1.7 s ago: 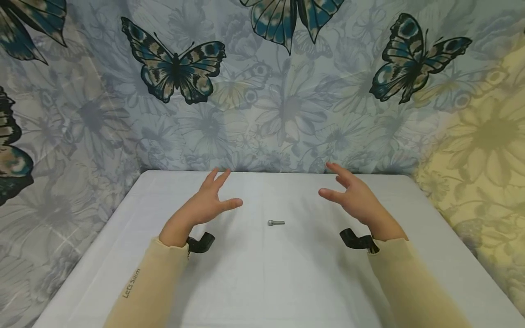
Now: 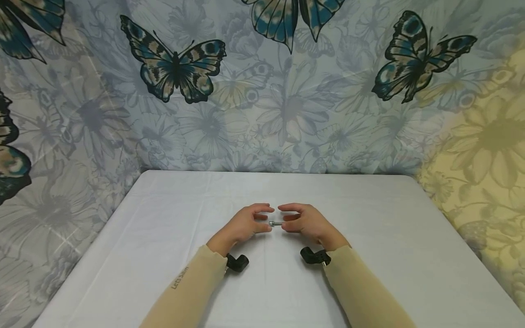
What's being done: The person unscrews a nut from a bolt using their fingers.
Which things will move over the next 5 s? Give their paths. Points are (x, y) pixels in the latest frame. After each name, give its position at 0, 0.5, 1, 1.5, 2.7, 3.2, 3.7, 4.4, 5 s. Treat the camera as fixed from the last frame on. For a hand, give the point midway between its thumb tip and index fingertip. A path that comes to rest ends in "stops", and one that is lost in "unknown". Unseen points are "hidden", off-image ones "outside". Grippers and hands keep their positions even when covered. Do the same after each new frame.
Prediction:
silver metal bolt: (276, 224) (276, 224) (276, 223) (275, 227) (274, 210) (276, 210) (277, 215) (278, 216) (281, 216)
small silver nut: (273, 224) (273, 224) (273, 223) (273, 227) (270, 210) (272, 210) (273, 215) (274, 216) (277, 216)
left hand: (280, 220) (282, 220) (280, 224) (279, 227) (278, 209) (279, 210) (280, 216) (281, 218) (284, 218)
right hand: (287, 218) (286, 221) (287, 224) (288, 229) (288, 212) (290, 213) (291, 217) (292, 218) (295, 218)

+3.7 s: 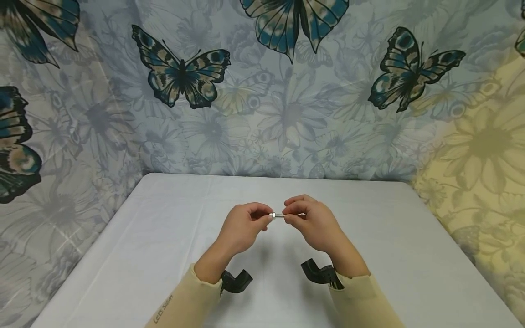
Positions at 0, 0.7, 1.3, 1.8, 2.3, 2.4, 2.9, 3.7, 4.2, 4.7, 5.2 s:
right hand: (291, 218) (292, 219) (295, 219) (287, 205) (283, 212) stops

